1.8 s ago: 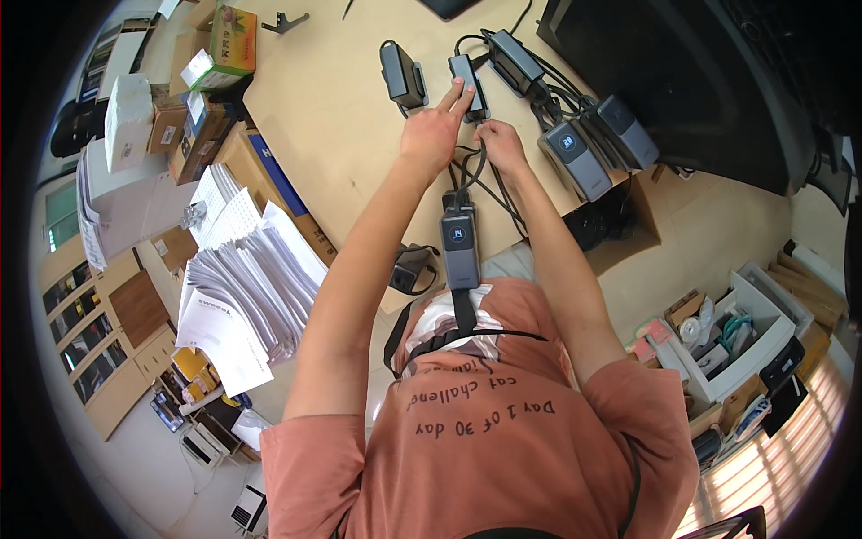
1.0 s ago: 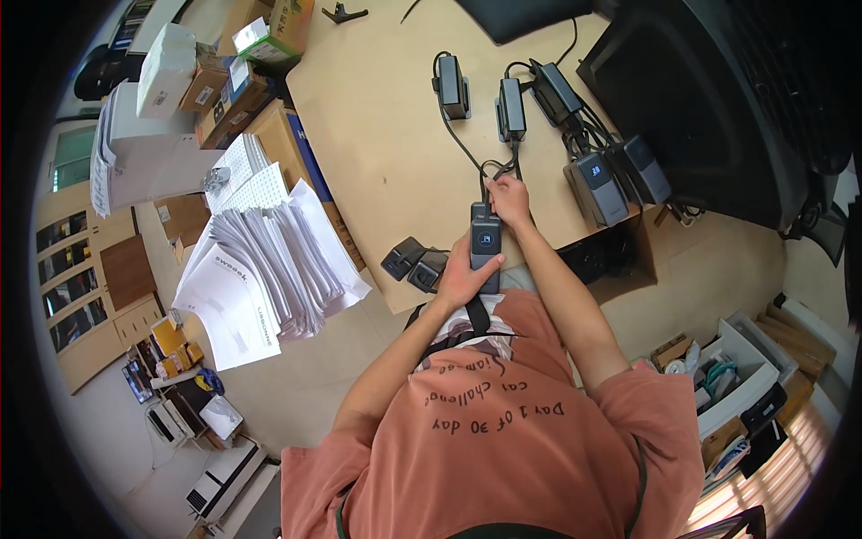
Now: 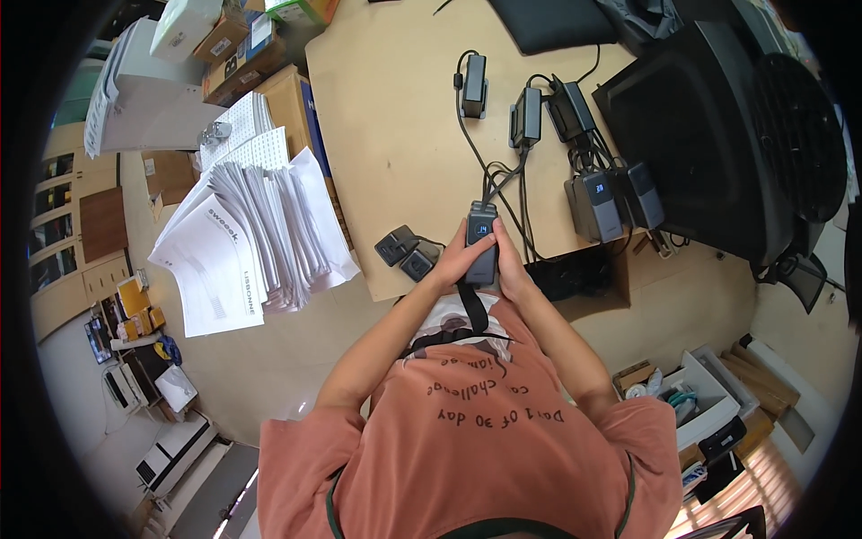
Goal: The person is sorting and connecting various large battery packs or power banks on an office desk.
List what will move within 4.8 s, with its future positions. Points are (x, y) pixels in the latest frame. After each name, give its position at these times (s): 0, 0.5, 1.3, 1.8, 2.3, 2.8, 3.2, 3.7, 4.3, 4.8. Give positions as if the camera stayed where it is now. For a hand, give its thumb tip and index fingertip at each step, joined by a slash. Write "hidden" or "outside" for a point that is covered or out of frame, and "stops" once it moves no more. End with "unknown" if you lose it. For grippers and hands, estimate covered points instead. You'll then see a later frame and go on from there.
gray power bank with blue display and cable: (419, 261) (418, 267) (418, 278) (485, 262) (525, 263) (549, 252) (548, 244) (533, 220) (568, 227) (568, 227)
left hand: (492, 235)/(484, 222) (459, 272)/(440, 236) (410, 317)/(396, 267) (483, 282)/(489, 264) (513, 284)/(531, 264) (552, 269)/(539, 264) (550, 252)/(543, 260) (545, 236)/(537, 238) (532, 235)/(523, 208) (501, 151)/(531, 123)
right hand: (498, 219)/(478, 220) (510, 237)/(516, 221) (437, 295)/(422, 259) (486, 244)/(490, 229) (539, 244)/(536, 223) (553, 216)/(548, 211) (562, 170)/(551, 174) (557, 170)/(548, 172) (519, 154)/(511, 167) (517, 149)/(502, 158)

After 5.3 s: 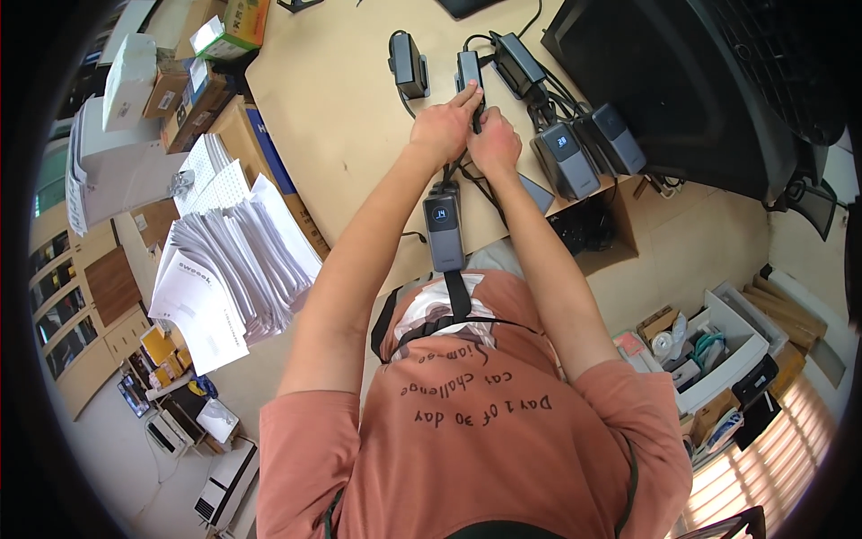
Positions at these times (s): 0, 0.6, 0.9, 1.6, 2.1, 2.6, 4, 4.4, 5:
gray power bank with blue display and cable: (535, 194) (535, 194) (510, 191) (501, 198) (499, 158) (512, 181) (507, 163) (511, 178) (506, 181)
left hand: (454, 131)/(476, 90) (454, 142)/(475, 92) (455, 139)/(476, 90) (459, 141)/(477, 91) (462, 141)/(478, 91) (464, 144)/(478, 91) (459, 148)/(476, 96) (389, 225)/(377, 197) (350, 258)/(333, 230)
right hand: (469, 121)/(484, 120) (489, 161)/(502, 151) (507, 201)/(514, 172) (494, 208)/(502, 174) (494, 167)/(499, 134) (512, 193)/(511, 159) (499, 177)/(504, 142) (509, 203)/(528, 171) (443, 236)/(444, 184)

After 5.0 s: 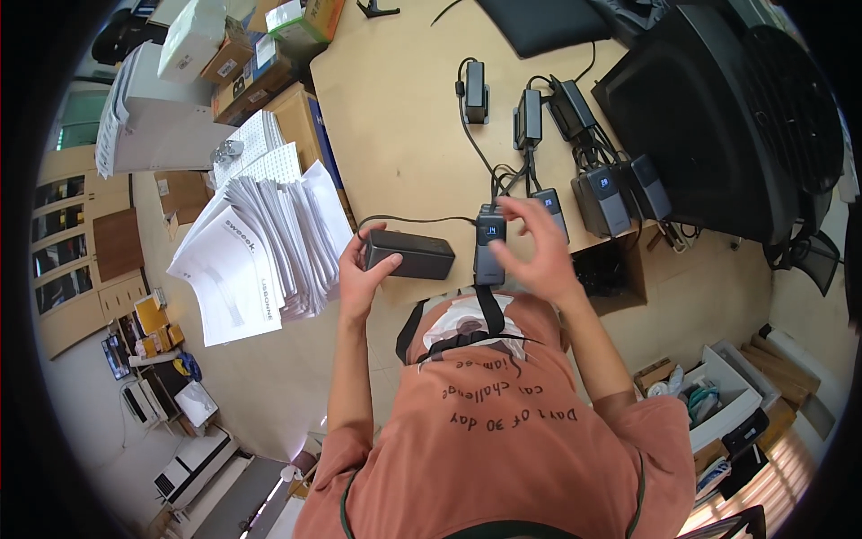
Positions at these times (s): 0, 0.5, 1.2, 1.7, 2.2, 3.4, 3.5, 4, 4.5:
dark power bank with blue display and cable: (409, 255) (500, 239) (566, 283) (561, 268) (542, 210) hidden hidden hidden hidden
left hand: (401, 257)/(387, 229) (459, 227)/(465, 203) (555, 283)/(553, 260) (557, 254)/(554, 250) (548, 221)/(543, 215) (516, 143)/(528, 115) (511, 146)/(524, 114) (494, 154)/(527, 115) (496, 158)/(527, 113)
right hand: (497, 249)/(505, 202) (501, 274)/(501, 216) (576, 224)/(564, 211) (579, 160)/(583, 138) (587, 132)/(574, 126) (523, 154)/(516, 156) (522, 154)/(515, 156) (522, 152)/(525, 158) (522, 149)/(528, 154)

